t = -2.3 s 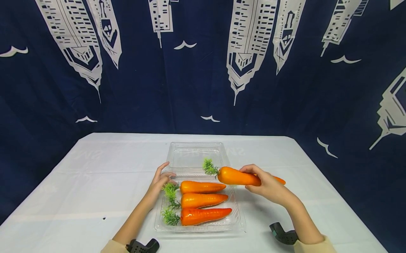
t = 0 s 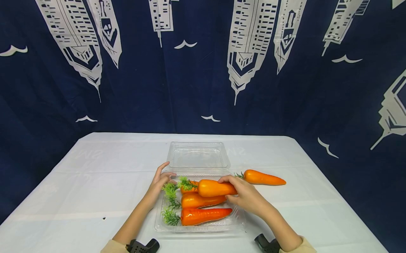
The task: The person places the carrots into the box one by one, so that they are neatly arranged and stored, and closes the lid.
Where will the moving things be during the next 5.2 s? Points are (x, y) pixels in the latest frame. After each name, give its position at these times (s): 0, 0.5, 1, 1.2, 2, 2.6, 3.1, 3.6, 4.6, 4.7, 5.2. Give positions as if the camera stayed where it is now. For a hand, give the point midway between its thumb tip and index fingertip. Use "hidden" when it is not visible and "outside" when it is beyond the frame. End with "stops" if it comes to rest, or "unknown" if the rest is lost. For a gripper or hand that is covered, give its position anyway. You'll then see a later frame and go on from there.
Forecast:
orange carrot with green leaves: (215, 188) (212, 190) (210, 193) (209, 194) (207, 196) (204, 191) (199, 189) stops
right hand: (227, 190) (224, 191) (222, 194) (221, 195) (219, 196) (216, 191) (210, 189) stops

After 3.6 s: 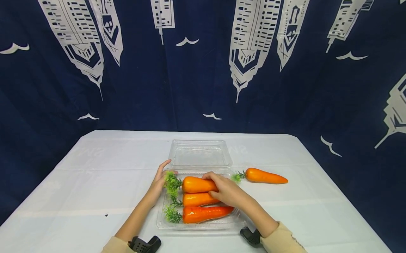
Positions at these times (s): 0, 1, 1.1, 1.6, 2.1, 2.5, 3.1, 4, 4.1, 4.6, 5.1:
right hand: (210, 186) (213, 186) (213, 186) (211, 186) (212, 185) (214, 183) (222, 183) (237, 180) (238, 180) (247, 177) (254, 174)

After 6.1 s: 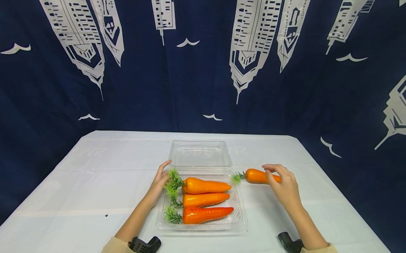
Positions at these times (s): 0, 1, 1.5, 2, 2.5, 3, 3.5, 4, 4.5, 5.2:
right hand: (270, 170) (280, 169) (283, 171) (281, 173) (276, 176) (272, 178) (272, 180) stops

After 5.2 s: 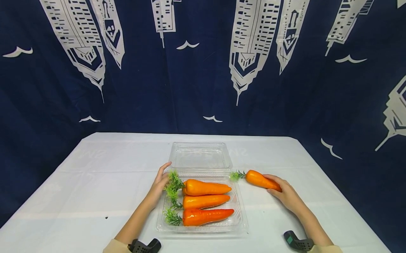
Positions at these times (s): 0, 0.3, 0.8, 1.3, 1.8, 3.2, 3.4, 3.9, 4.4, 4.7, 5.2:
orange carrot with green leaves: (262, 180) (262, 180) (263, 180) (263, 179) (265, 176) (271, 172) (270, 170) (267, 170) (262, 170) (260, 171) (256, 172)
right hand: (271, 183) (271, 183) (271, 183) (271, 182) (273, 179) (279, 174) (279, 174) (276, 173) (271, 174) (269, 175) (265, 175)

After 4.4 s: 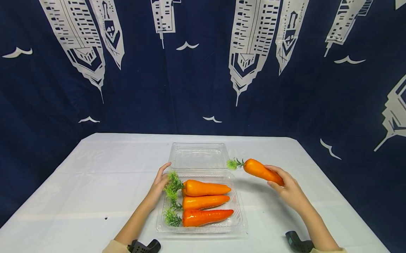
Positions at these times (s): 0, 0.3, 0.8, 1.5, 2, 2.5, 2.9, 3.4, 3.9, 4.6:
orange carrot with green leaves: (261, 171) (259, 172) (255, 172) (248, 175) (242, 178) (236, 183) (227, 190) (217, 196) (209, 199) (204, 204)
right hand: (271, 175) (269, 175) (265, 175) (258, 179) (253, 182) (246, 187) (239, 194) (229, 199) (219, 201) (213, 205)

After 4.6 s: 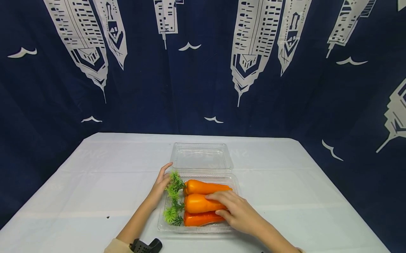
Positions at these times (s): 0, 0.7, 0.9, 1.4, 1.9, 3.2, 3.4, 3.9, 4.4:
right hand: (215, 205) (213, 204) (213, 205) (215, 204) (221, 200) (231, 168) (231, 164) (235, 161) (239, 163)

